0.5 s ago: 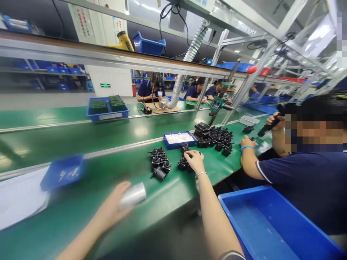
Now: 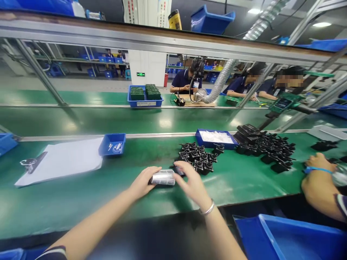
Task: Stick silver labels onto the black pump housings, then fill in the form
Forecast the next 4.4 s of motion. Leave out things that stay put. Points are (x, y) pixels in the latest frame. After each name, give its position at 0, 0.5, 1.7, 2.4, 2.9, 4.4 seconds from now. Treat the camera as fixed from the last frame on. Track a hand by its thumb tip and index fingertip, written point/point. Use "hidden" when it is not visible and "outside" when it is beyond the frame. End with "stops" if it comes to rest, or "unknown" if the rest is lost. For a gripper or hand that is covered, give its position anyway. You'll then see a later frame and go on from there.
silver label sheet: (163, 178) (154, 162) (150, 171) (150, 171) (150, 171) (150, 167)
left hand: (155, 183)/(160, 170) (148, 163)/(149, 157) (145, 160)/(142, 164) stops
right hand: (177, 175)/(175, 166) (152, 164)/(152, 157) (150, 161)/(152, 165) (152, 160)/(154, 165) (151, 159)/(153, 162) (148, 155)/(152, 151)

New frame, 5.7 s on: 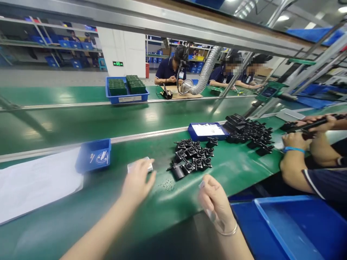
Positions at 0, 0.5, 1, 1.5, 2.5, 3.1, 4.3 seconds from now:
black pump housing: (178, 171) (177, 182) (163, 185) (158, 183) (158, 182) (158, 182) (101, 195)
small silver label: (202, 185) (198, 185) (176, 185) (161, 191) (158, 189) (159, 191) hidden
small silver label: (211, 215) (218, 223) (196, 212) (176, 209) (177, 206) (178, 206) hidden
left hand: (154, 171)/(153, 159) (178, 192)/(176, 177) (166, 188)/(166, 177) (156, 179)/(159, 171) (155, 179)/(158, 170) (158, 183)/(158, 170) unknown
right hand: (203, 183)/(203, 187) (199, 184)/(200, 189) (177, 184)/(178, 187) (163, 186)/(168, 192) (159, 184)/(165, 191) (160, 184)/(165, 191) (205, 180)/(201, 174)

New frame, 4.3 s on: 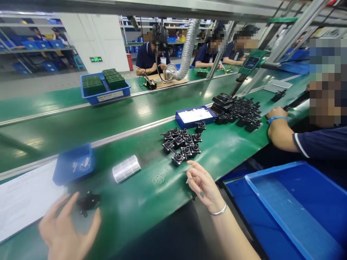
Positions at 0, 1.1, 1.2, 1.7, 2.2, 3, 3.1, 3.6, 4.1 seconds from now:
black pump housing: (178, 158) (159, 173) (152, 176) (143, 178) stops
small silver label: (188, 181) (184, 179) (173, 181) (148, 186) (146, 187) (146, 186) (145, 186) stops
small silver label: hidden (203, 201) (193, 200) hidden hidden hidden hidden hidden hidden
right hand: (191, 167)/(188, 162) (188, 175)/(185, 167) (178, 177)/(177, 169) (150, 182)/(160, 181) (148, 182)/(158, 181) (148, 182)/(159, 181) (147, 182)/(158, 181) stops

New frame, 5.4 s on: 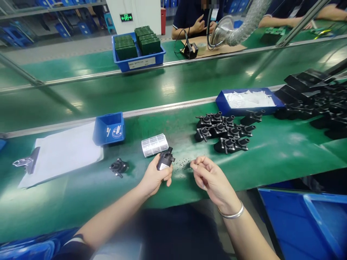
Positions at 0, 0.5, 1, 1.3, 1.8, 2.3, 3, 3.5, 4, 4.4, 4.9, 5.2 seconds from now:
black pump housing: (165, 160) (167, 162) (157, 170) (152, 171) (145, 171) (137, 179) (115, 161) stops
black pump housing: (203, 134) (203, 134) (203, 134) (203, 134) (203, 134) (203, 134) (199, 141) (176, 170) (174, 168) stops
small silver label: (164, 168) (164, 170) (155, 185) (149, 184) hidden hidden hidden hidden hidden hidden hidden hidden
small silver label: hidden (192, 199) (201, 203) (194, 204) hidden hidden (205, 166) (195, 186) (178, 180) stops
left hand: (177, 169)/(172, 156) (175, 173)/(174, 161) (153, 172)/(160, 171) (147, 174)/(153, 170) (146, 183)/(146, 167) (139, 180)/(136, 173) (183, 179)/(184, 153) (178, 170)/(180, 159) (170, 164)/(174, 156) (172, 167)/(174, 157) stops
right hand: (193, 164)/(198, 165) (178, 170)/(182, 175) (186, 171)/(189, 180) (180, 174)/(184, 184) (189, 169)/(191, 179) (203, 167)/(205, 175) (200, 144)/(203, 155) (201, 177)/(199, 166) (180, 177)/(184, 165) (178, 176)/(183, 165) stops

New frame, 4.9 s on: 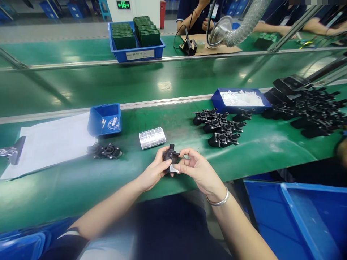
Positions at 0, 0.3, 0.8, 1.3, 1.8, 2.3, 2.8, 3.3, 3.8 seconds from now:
left hand: (172, 159)/(172, 148) (172, 159)/(172, 148) (176, 165)/(172, 148) (170, 158)/(172, 148) (176, 166)/(171, 147) (171, 159)/(170, 146) (168, 155)/(172, 149) stops
right hand: (176, 166)/(180, 157) (175, 167)/(180, 157) (176, 166)/(180, 157) (177, 166)/(183, 159) (178, 163)/(183, 158) (193, 157)/(191, 160) (177, 168)/(178, 177) (180, 166)/(181, 175) (176, 166)/(176, 173)

